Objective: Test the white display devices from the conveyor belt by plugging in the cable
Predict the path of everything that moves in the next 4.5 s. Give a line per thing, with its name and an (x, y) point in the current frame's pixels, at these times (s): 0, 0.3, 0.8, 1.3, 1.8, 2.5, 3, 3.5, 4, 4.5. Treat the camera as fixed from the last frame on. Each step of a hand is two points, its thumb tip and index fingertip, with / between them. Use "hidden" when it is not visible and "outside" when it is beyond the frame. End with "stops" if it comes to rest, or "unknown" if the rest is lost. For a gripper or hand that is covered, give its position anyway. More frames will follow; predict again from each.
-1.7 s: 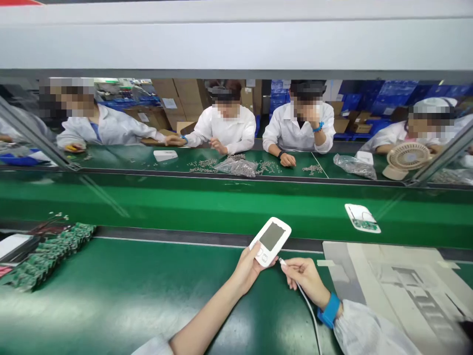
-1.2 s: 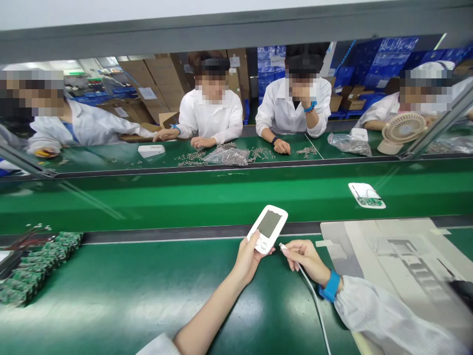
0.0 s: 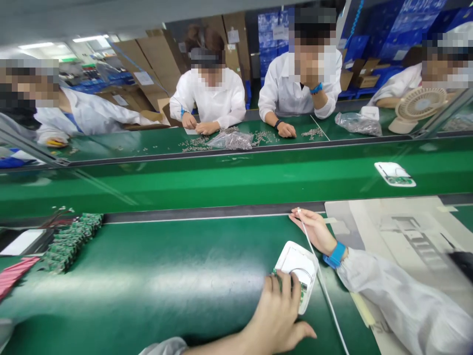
white display device: (296, 276) (297, 276) (300, 278) (300, 278) (300, 278) (300, 279) (280, 285) (256, 293) (278, 205) (275, 206)
white cable: (321, 278) (328, 297) (332, 307) (333, 309) (333, 310) (331, 303) (330, 295) (326, 279) (311, 249) (320, 263)
left hand: (314, 334)/(296, 276) (277, 293)/(292, 275) (292, 299)/(292, 283) (292, 299)/(293, 286) (293, 302)/(292, 289) (308, 332)/(301, 298) unknown
right hand: (300, 214)/(299, 213) (300, 215)/(298, 215) (299, 216)/(298, 216) (300, 217)/(298, 216) (300, 217)/(299, 216) (300, 217)/(298, 216) (303, 221)/(301, 222) (306, 225)/(298, 220) (297, 220)/(294, 224) (295, 223)/(294, 226)

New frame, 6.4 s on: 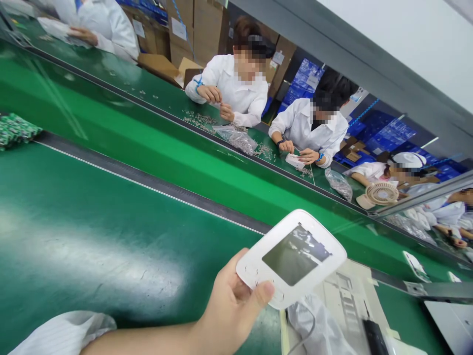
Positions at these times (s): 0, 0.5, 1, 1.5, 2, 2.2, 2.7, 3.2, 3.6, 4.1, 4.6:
white display device: (291, 258) (291, 259) hidden (259, 234) (217, 163) (245, 177) (260, 196) (296, 210) stops
white cable: hidden hidden (279, 299) (271, 286) (274, 278) (274, 275) (274, 269) (274, 272) (277, 274) (276, 278) (276, 279)
left hand: (273, 284)/(273, 266) (273, 283)/(274, 261) (262, 243)/(259, 234) (259, 227)/(259, 222) (216, 174)/(216, 166) (235, 185)/(240, 179) (256, 204)/(255, 201) (258, 226)/(253, 233) (259, 237)/(269, 230) (257, 236)/(259, 239) (256, 238)/(265, 238)

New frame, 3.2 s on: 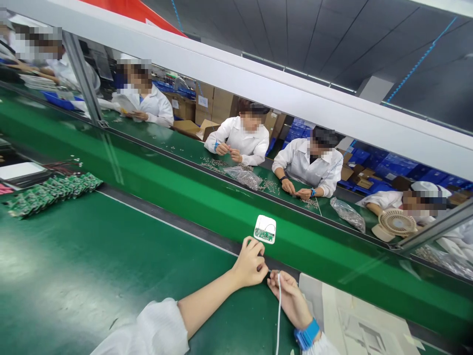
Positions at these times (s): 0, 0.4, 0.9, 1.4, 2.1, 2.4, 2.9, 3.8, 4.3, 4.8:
white cable: (279, 312) (283, 313) (281, 318) (281, 319) (282, 322) (282, 324) (282, 324) (282, 326) (282, 327) (283, 330)
left hand: (263, 259)/(259, 267) (264, 271)/(273, 263) (262, 271)/(264, 274) (261, 273)/(270, 272) (263, 272)/(265, 276) (263, 272)/(266, 275) (263, 275)/(268, 276) (263, 278)/(265, 278) stops

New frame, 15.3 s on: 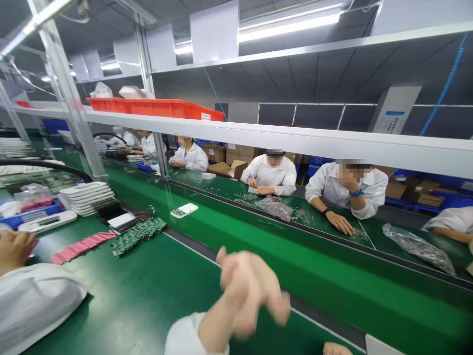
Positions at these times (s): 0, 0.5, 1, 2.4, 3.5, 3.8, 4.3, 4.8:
white display device: (184, 210) (184, 210) (184, 210) (184, 210) (221, 222) (222, 223) (227, 222) (232, 221)

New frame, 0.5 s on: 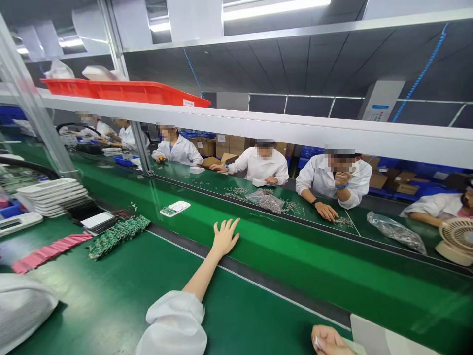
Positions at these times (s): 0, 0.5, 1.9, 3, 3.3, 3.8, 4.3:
white display device: (175, 208) (175, 208) (175, 208) (209, 218) (211, 218) (216, 217) (221, 216)
left hand: (236, 233)/(237, 218) (235, 237)/(237, 233) (236, 235)/(236, 240) (212, 228)/(204, 220) (216, 227)/(208, 228) unknown

